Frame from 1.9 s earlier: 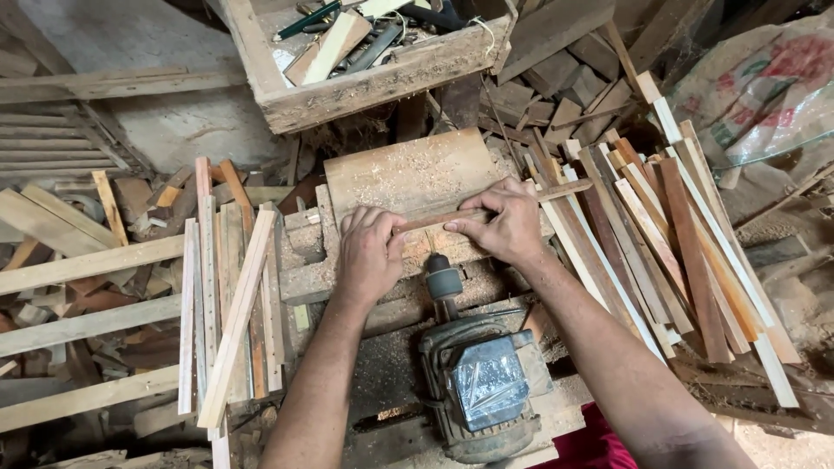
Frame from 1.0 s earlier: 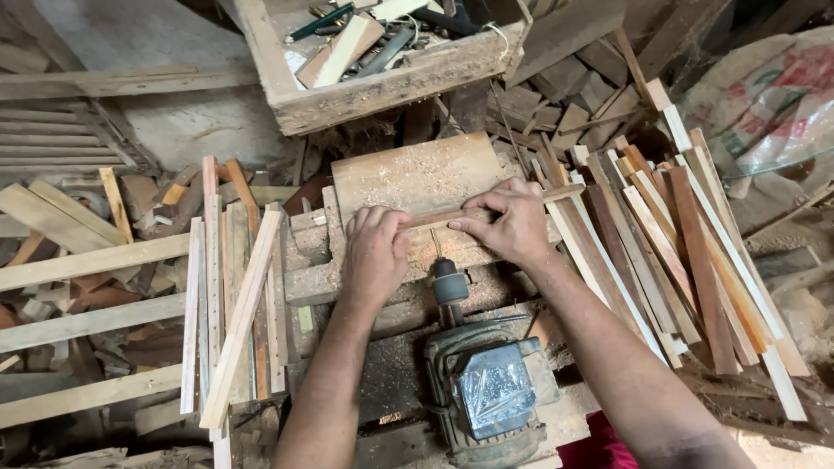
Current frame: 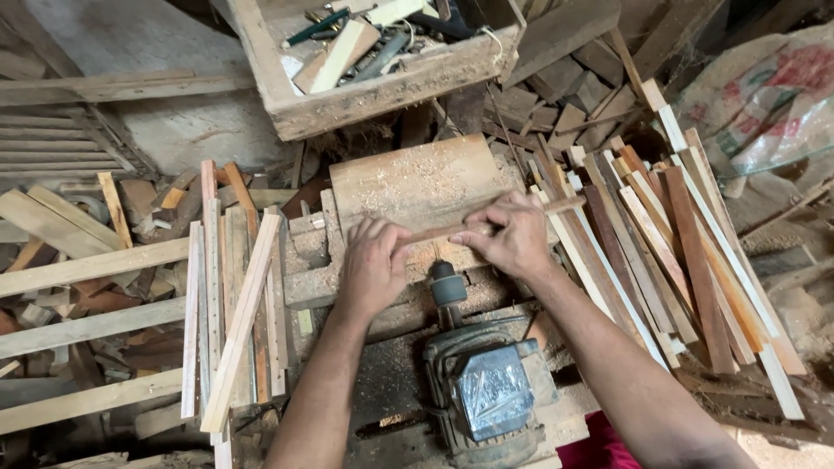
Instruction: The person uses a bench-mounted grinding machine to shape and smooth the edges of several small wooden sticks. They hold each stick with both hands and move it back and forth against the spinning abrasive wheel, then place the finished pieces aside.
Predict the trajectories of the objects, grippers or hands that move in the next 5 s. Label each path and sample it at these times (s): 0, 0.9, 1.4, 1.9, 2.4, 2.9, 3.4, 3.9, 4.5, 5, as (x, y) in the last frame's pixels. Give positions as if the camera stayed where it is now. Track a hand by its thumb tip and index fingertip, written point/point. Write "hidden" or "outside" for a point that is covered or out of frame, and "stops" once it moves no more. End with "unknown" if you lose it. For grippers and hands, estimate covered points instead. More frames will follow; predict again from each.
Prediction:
brown wooden stick: (463, 228) (445, 221) (446, 225) (436, 220) (428, 224) (427, 229) (428, 220) (431, 222) (430, 231) (419, 221)
left hand: (404, 246)/(410, 240) (412, 238)/(411, 227) (410, 244)/(411, 234) (405, 238)/(405, 229) (410, 240)/(407, 229) (410, 244)/(406, 235) (399, 238)/(401, 229) (405, 239)/(406, 229) (406, 245)/(405, 235) (393, 237)/(399, 222)
right hand: (455, 233)/(471, 225) (454, 226)/(468, 213) (454, 230)/(470, 221) (460, 224)/(473, 206) (449, 226)/(463, 213) (452, 229)/(465, 219) (451, 220)/(461, 205) (456, 225)/(469, 210) (457, 231)/(471, 218) (454, 222)/(463, 209)

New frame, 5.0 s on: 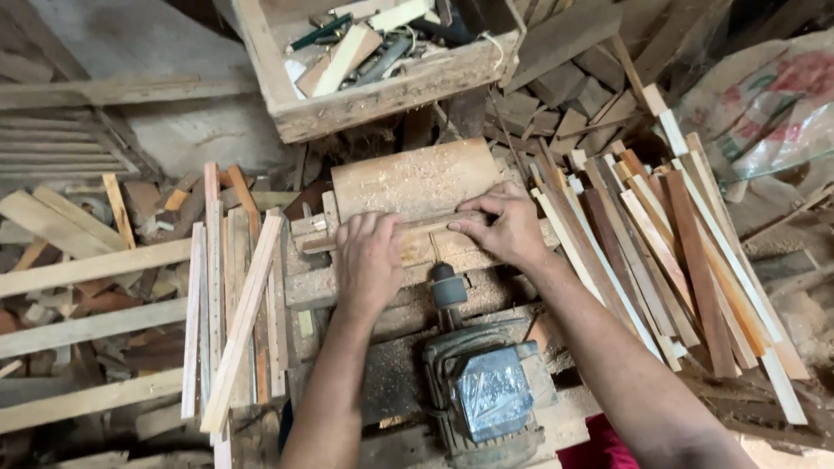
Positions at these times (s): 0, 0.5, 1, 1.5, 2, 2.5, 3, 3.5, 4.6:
brown wooden stick: (420, 224) (417, 232) (420, 240) (405, 229) (405, 233) (406, 238) (393, 233) (390, 237) (379, 236)
left hand: (394, 240)/(400, 224) (404, 242)/(403, 234) (406, 251)/(408, 244) (405, 241)/(407, 229) (404, 242)/(408, 235) (409, 247)/(409, 240) (408, 243)/(412, 223) (408, 243)/(410, 234) (410, 243)/(414, 229)

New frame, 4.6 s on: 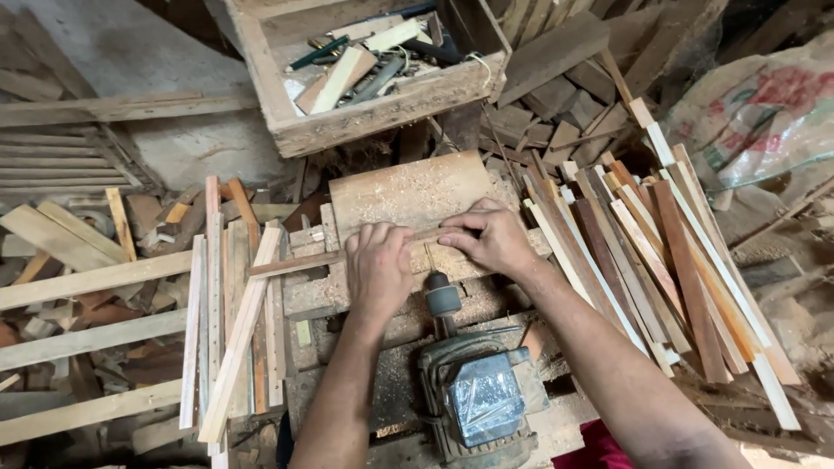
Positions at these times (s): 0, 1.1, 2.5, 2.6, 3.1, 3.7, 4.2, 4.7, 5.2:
brown wooden stick: (374, 246) (369, 259) (349, 257) (349, 258) (351, 260) (350, 263) (350, 263) (344, 256) (210, 337)
left hand: (404, 253)/(408, 239) (403, 258)/(408, 250) (397, 251)/(406, 243) (397, 250)/(407, 244) (400, 251)/(407, 243) (401, 256)/(407, 248) (397, 256)/(407, 252) (358, 261)/(353, 242) (212, 355)/(194, 345)
right hand: (446, 240)/(445, 228) (445, 249)/(445, 235) (437, 244)/(438, 231) (438, 244)/(438, 231) (438, 243)/(439, 232) (439, 246)/(440, 236) (440, 248)/(441, 242) (435, 211)/(436, 204) (209, 261)/(229, 266)

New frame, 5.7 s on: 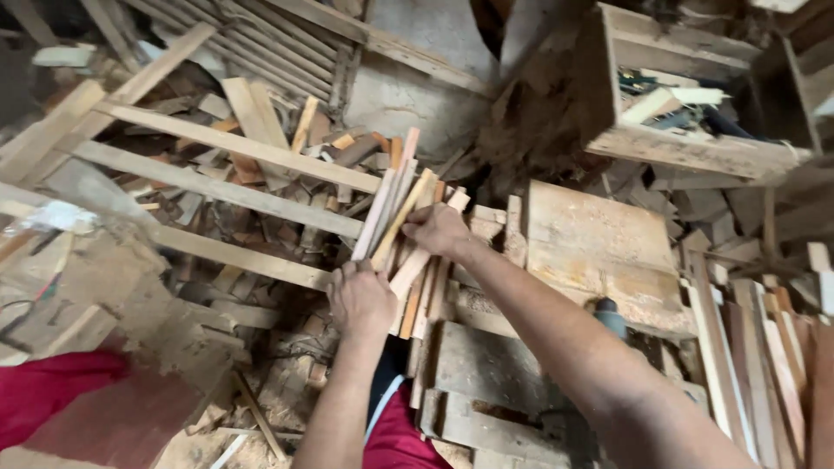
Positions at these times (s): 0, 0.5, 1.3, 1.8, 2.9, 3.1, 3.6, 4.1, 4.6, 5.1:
brown wooden stick: (384, 250) (407, 241) stops
white wooden stick: outside outside outside outside (715, 277) (716, 279) (725, 282) (723, 286) (728, 289) (715, 274)
left hand: (383, 275)/(370, 270) (630, 288)/(622, 265) (774, 394)/(750, 374) (783, 372)/(782, 350) (606, 265)/(614, 259) (610, 267)/(618, 259) (613, 269)/(621, 264) (608, 273)/(620, 267) (609, 273)/(620, 268) (597, 261)/(610, 255)
right hand: (401, 228)/(404, 219) (632, 286)/(625, 280) (793, 400)/(781, 406) (816, 398)/(816, 393) (645, 278)/(656, 264) (639, 275)/(650, 267) (643, 278)/(656, 272) (641, 281)/(653, 274) (644, 281)/(656, 277) (650, 276)/(667, 264)

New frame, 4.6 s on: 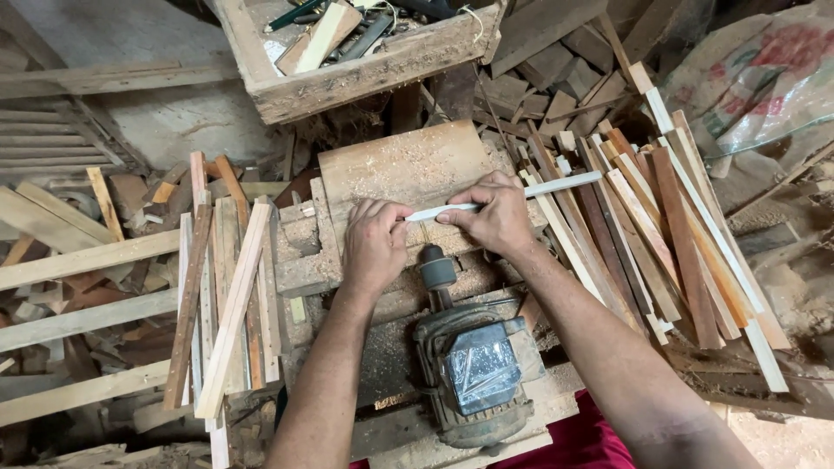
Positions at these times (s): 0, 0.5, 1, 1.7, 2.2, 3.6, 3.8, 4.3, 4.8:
white wooden stick: (480, 202) (463, 194) (462, 197) (462, 203) (452, 199) (432, 200) (433, 202) (433, 209) (432, 202)
left hand: (404, 226)/(408, 217) (386, 221)/(393, 209) (394, 223)/(396, 212) (396, 228)/(397, 221) (398, 219)/(401, 210) (374, 223)/(376, 214) (376, 227)/(375, 217) (379, 231)/(377, 223) (398, 216)/(403, 208)
right hand: (438, 217)/(450, 205) (444, 208)/(454, 187) (455, 209)/(466, 194) (457, 214)/(469, 200) (442, 209)/(453, 192) (449, 206)/(460, 189) (449, 209)/(461, 193) (448, 214)/(461, 199) (440, 209)/(453, 193)

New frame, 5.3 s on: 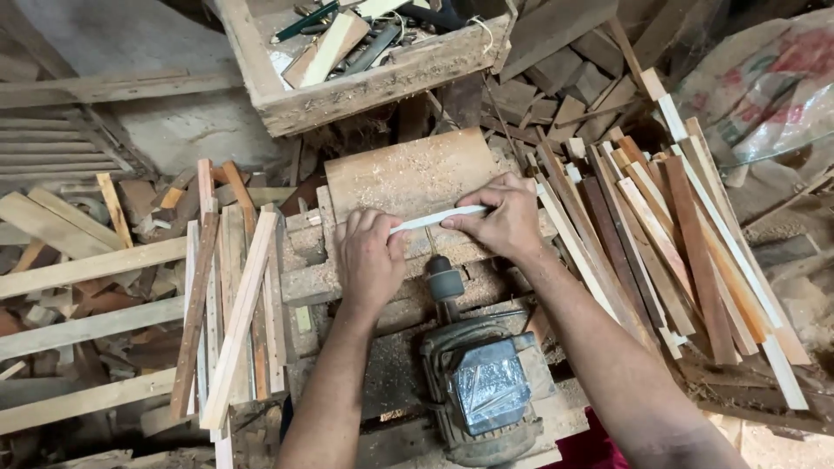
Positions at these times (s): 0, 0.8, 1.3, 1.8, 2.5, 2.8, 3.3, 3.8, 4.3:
white wooden stick: (435, 218) (433, 215) (433, 218) (432, 221) (421, 212) (414, 219) (414, 225) (414, 231) (399, 223)

